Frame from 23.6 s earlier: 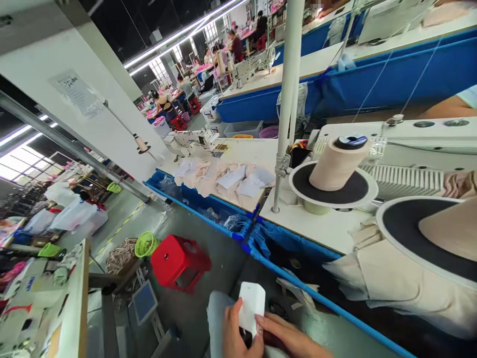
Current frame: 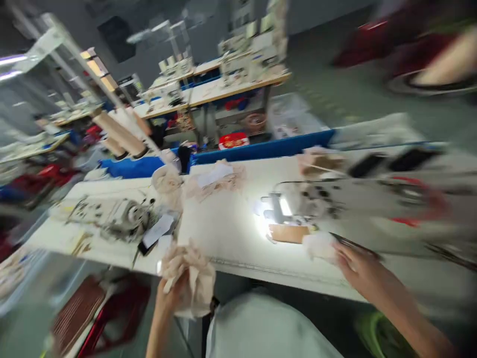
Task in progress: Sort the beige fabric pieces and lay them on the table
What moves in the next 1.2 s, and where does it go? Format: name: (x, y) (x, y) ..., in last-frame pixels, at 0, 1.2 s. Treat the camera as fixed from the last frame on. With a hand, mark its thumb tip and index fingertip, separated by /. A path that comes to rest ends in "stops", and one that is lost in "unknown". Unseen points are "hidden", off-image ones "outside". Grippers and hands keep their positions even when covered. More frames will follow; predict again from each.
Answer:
right hand: (325, 254)/(322, 249) (194, 278)/(185, 238)

